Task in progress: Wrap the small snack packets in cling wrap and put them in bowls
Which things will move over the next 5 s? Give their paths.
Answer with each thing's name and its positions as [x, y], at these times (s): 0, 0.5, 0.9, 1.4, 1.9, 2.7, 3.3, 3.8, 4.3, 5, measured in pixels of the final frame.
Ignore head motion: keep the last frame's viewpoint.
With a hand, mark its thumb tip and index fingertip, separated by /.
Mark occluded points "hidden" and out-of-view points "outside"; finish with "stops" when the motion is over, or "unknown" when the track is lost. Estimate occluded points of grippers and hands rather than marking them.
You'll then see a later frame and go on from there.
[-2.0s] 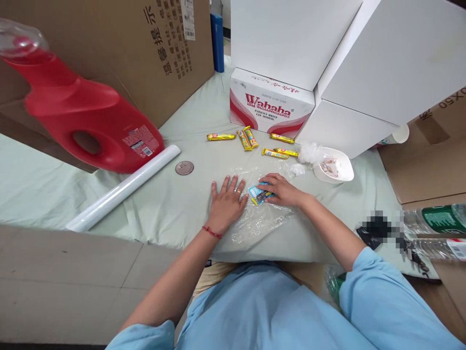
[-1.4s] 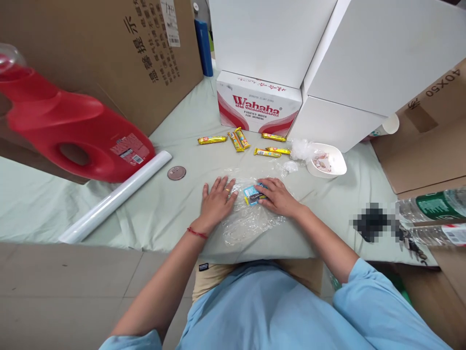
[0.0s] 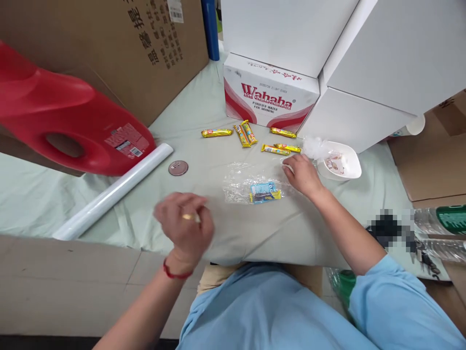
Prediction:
blue snack packet: [264, 192] [267, 191] [262, 189] [263, 190] [263, 188] [255, 186] [260, 187] [267, 197] [361, 157] [355, 160]
clear cling wrap sheet: [255, 184] [251, 182] [259, 188] [263, 190] [273, 191] [255, 186] [260, 187] [267, 197] [361, 157] [355, 160]
left hand: [206, 204]/[211, 199] [255, 200]/[263, 192] [247, 199]/[258, 196] [247, 187]/[237, 183] [271, 199]/[272, 192] [263, 205]/[270, 195] [241, 192]/[241, 187] [264, 197]/[259, 191] [263, 198]/[264, 192] [264, 199]/[266, 196]
right hand: [282, 168]/[279, 165] [260, 172]/[259, 172] [266, 199]/[257, 199] [262, 202]/[250, 199] [270, 213]/[260, 215] [260, 185]/[255, 186] [260, 191]/[257, 186] [276, 198]/[275, 188] [371, 147]/[362, 146] [326, 149]/[317, 146]

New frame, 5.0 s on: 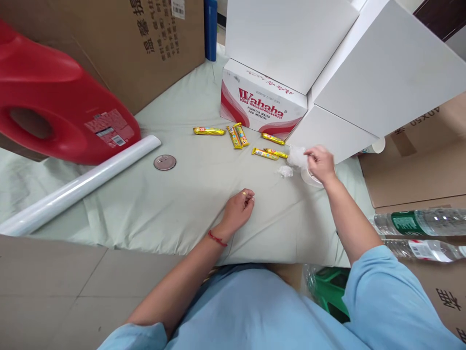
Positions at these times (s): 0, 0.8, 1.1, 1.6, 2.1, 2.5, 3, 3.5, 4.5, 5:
clear cling wrap sheet: [286, 172] [257, 187] [258, 190] [255, 189] [256, 189] [246, 191] [250, 190] [249, 196] [259, 202] [254, 205]
left hand: [252, 199]/[254, 197] [253, 198]/[252, 189] [253, 196]/[253, 199] [253, 198]/[252, 189] [245, 191]/[241, 188] [232, 182]/[233, 188] [237, 186]/[236, 186] [241, 191]/[241, 188] [239, 185]/[240, 192] [242, 184]/[242, 191]
right hand: [310, 157]/[303, 154] [262, 190]/[265, 189] [267, 188]/[266, 190] [260, 191]/[260, 187] [263, 190]/[263, 186] [260, 193]/[259, 192] [260, 193]/[260, 188] [260, 195]/[261, 190] [278, 209]/[282, 195] [285, 203]/[284, 201]

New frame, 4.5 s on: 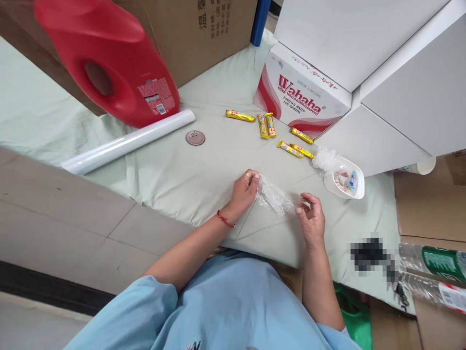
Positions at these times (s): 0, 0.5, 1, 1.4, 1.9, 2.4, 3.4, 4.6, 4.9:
clear cling wrap sheet: [275, 196] [269, 198] [281, 204] [288, 210] [284, 204] [275, 201] [276, 225] [270, 197] [275, 195]
left hand: [260, 174]/[259, 181] [263, 174]/[261, 181] [266, 181]/[264, 177] [266, 219]/[268, 218] [281, 217]/[277, 206] [246, 178]/[237, 182] [261, 243]/[258, 222] [241, 174]/[236, 186] [245, 180]/[245, 193]
right hand: [294, 207]/[301, 195] [303, 204]/[301, 202] [309, 207]/[307, 205] [309, 202]/[312, 204] [310, 205]/[311, 205] [322, 218]/[322, 217] [319, 204]/[316, 208] [304, 210]/[301, 212] [306, 209]/[302, 213]

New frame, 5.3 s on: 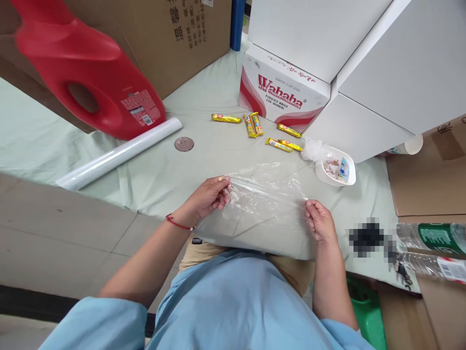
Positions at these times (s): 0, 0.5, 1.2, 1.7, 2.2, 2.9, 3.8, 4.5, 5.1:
clear cling wrap sheet: [265, 193] [263, 185] [259, 186] [267, 189] [280, 206] [271, 206] [258, 194] [255, 186] [256, 188]
left hand: [235, 176]/[229, 190] [237, 178]/[234, 188] [222, 164]/[219, 165] [224, 162]/[219, 159] [258, 212]/[261, 192] [251, 204]/[245, 188] [231, 184]/[234, 188] [230, 180]/[224, 176] [228, 186]/[230, 181]
right hand: [306, 200]/[304, 203] [266, 211]/[277, 195] [266, 234]/[254, 230] [262, 232]/[245, 226] [247, 229]/[234, 226] [249, 225]/[236, 218] [285, 207]/[276, 203] [270, 205]/[270, 189] [271, 206]/[271, 194]

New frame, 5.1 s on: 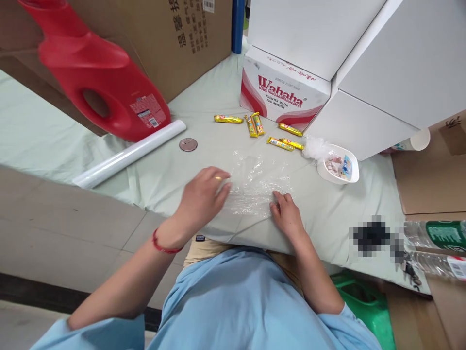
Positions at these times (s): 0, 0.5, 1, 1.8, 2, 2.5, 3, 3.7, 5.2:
clear cling wrap sheet: [258, 187] [266, 194] [261, 194] [263, 193] [265, 194] [265, 199] [258, 197] [261, 193] [263, 177]
pair of yellow snack bars: [285, 144] [285, 144] [285, 144] [286, 142] [287, 141] [284, 148] [261, 186] stops
left hand: [230, 183]/[232, 179] [244, 196]/[245, 176] [243, 202]/[242, 178] [242, 201]/[242, 178] [242, 201]/[242, 178] [243, 201]/[242, 178] [244, 201]/[238, 177] [243, 200]/[240, 176] [230, 177]/[231, 184]
right hand: [273, 204]/[273, 192] [289, 235]/[282, 227] [285, 201]/[283, 190] [291, 149]/[291, 146] [294, 146]/[293, 142] [285, 157]/[291, 151] [267, 196]/[266, 187] [261, 199]/[258, 183] [294, 175]/[293, 172]

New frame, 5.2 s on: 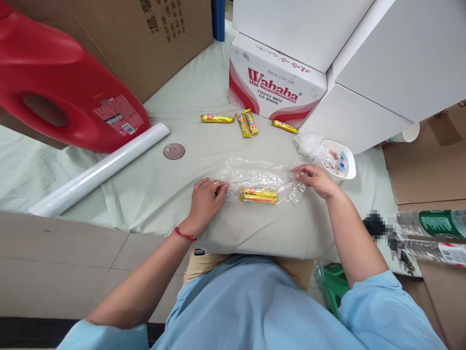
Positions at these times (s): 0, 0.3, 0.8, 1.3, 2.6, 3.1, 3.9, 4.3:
clear cling wrap sheet: [262, 182] [257, 181] [262, 184] [258, 185] [256, 193] [272, 199] [278, 201] [275, 200]
pair of yellow snack bars: [258, 195] [258, 195] [262, 198] [263, 199] [251, 195] [268, 198] stops
left hand: [226, 185]/[227, 192] [208, 188]/[196, 174] [259, 202]/[266, 190] [260, 206]/[267, 190] [236, 188]/[233, 187] [261, 207]/[264, 196] [257, 210]/[270, 196] [258, 210]/[269, 195]
right hand: [294, 177]/[291, 173] [310, 185]/[307, 182] [298, 210]/[298, 201] [271, 167]/[271, 158] [259, 206]/[248, 195] [269, 218]/[262, 219] [313, 214]/[306, 213] [295, 204]/[298, 207]

